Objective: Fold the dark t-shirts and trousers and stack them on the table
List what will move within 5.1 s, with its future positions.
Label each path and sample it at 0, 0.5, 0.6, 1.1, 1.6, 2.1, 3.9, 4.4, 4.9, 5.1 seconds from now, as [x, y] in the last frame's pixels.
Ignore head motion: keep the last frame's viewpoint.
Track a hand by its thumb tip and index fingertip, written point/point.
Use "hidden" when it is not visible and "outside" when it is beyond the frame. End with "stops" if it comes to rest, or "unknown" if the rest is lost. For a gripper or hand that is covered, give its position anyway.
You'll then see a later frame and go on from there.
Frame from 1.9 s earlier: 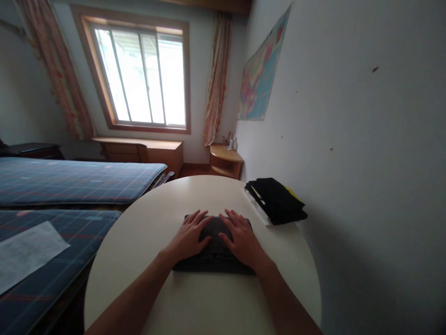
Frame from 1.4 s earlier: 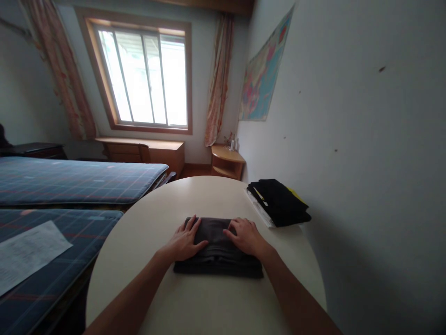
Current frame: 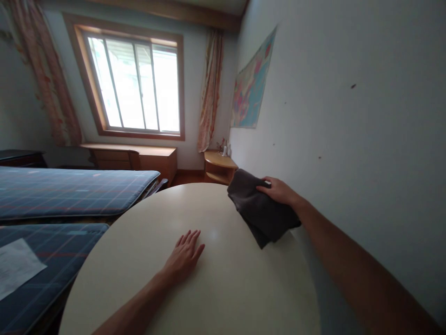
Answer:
dark grey t-shirt: [261, 207] [269, 202] [269, 202] [277, 201] [277, 201] [277, 201] [216, 281] [208, 266] [197, 273] [204, 272]
left hand: [203, 246]/[200, 232] [204, 246]/[201, 233] [205, 246]/[201, 233] [202, 252]/[204, 236] [209, 248]/[209, 231] [209, 248]/[210, 231] [193, 295]/[204, 267] [163, 178]/[164, 192] [189, 207]/[186, 190] [193, 296]/[211, 266]
right hand: [257, 187]/[257, 183] [270, 189]/[275, 186] [264, 188]/[270, 185] [244, 208]/[247, 199] [222, 244]/[227, 230] [223, 245]/[227, 230] outside/[232, 310] [306, 216]/[289, 196] [269, 236]/[257, 220] [232, 289]/[220, 266]

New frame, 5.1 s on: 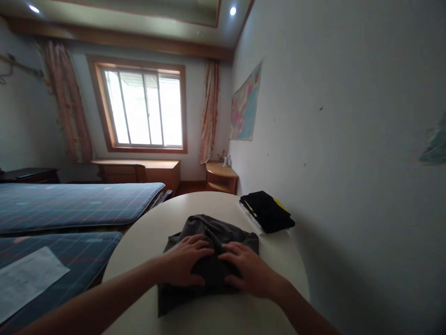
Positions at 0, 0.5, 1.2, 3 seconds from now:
dark grey t-shirt: [210, 256] [207, 220] [224, 258] [204, 249]
left hand: [203, 274]/[216, 252] [145, 186]/[146, 177] [204, 255]/[204, 235] [199, 221]/[200, 208]
right hand: [233, 271]/[223, 255] [271, 208]/[269, 207] [249, 250]/[247, 245] unknown

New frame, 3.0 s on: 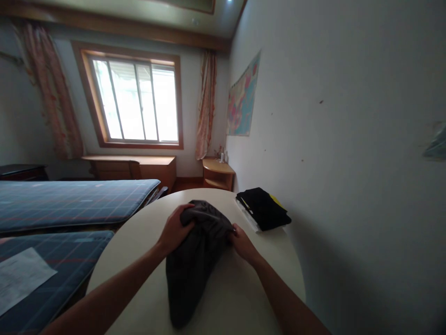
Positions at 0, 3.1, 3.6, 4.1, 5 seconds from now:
dark grey t-shirt: [197, 251] [183, 317] stops
black t-shirt with yellow print: [263, 205] [231, 223] [203, 190] [199, 237] [201, 233]
black Nike t-shirt: hidden hidden [281, 220] [281, 220] [260, 204]
left hand: [192, 221]/[194, 207] [225, 187]/[225, 194] [167, 143]/[169, 134] [204, 197]/[209, 188] [184, 203]/[188, 193]

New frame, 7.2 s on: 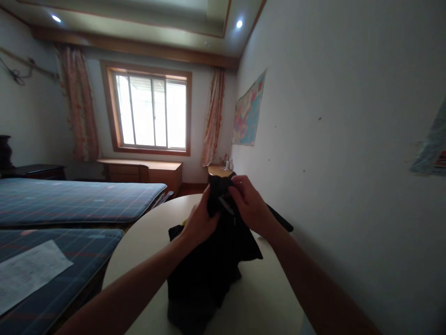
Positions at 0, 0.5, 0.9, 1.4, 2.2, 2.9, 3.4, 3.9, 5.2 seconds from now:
black Nike t-shirt: [220, 237] [191, 214] [207, 252] [177, 262] stops
black t-shirt with pink lettering: [280, 219] [280, 219] [264, 211] [266, 199] [233, 266] [286, 231] [240, 263] [249, 238] [244, 224]
left hand: [219, 209]/[214, 183] [184, 171]/[186, 167] [218, 242]/[214, 227] [231, 212]/[226, 187] [218, 191]/[222, 195] [237, 190]/[221, 170] [231, 182]/[226, 187] [210, 172]/[207, 173] [236, 183]/[227, 159]
right hand: [230, 187]/[228, 181] [238, 206]/[236, 197] [266, 223]/[267, 222] [302, 169]/[298, 166] [239, 256]/[237, 246] [285, 158]/[287, 158] [247, 220]/[248, 205] [301, 206]/[293, 201] [257, 161]/[249, 149]

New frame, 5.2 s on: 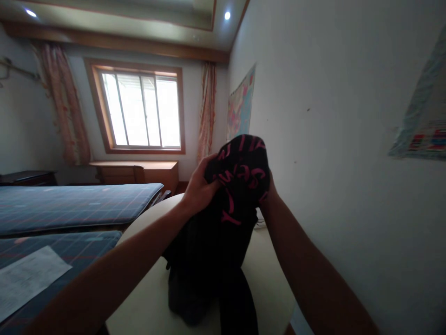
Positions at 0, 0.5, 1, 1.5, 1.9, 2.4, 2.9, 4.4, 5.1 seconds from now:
black t-shirt with pink lettering: [226, 209] [189, 181] [199, 244] [187, 265] stops
white garment: [259, 211] [259, 211] [251, 209] [253, 205] [253, 204] [239, 220] [233, 234] [258, 222] [223, 232]
left hand: [226, 176]/[216, 153] [184, 154]/[171, 135] [201, 231]/[205, 214] [209, 231]/[211, 207] [243, 212]/[235, 182] [224, 166]/[221, 173] [244, 209]/[242, 195] [262, 200]/[260, 185] unknown
right hand: [244, 153]/[238, 143] [218, 215]/[213, 200] [254, 214]/[256, 208] [264, 201]/[263, 201] [266, 161]/[266, 161] [247, 196]/[255, 171] [252, 179]/[251, 183] [249, 140]/[247, 128] [228, 194]/[222, 187]

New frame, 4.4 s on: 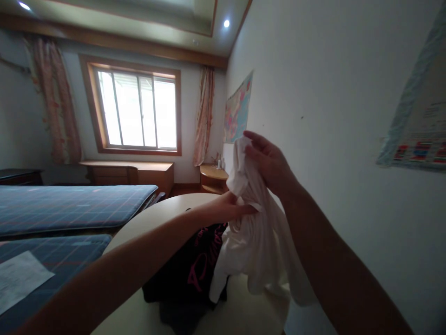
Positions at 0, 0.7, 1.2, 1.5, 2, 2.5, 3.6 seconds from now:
white garment: [254, 228] [218, 237] [203, 241] stops
white garment: [267, 220] [267, 220] [267, 220] [270, 221] [278, 223] [268, 262] [261, 206]
right hand: [246, 146]/[245, 133] [224, 197]/[218, 191] [252, 227]/[253, 224] unknown

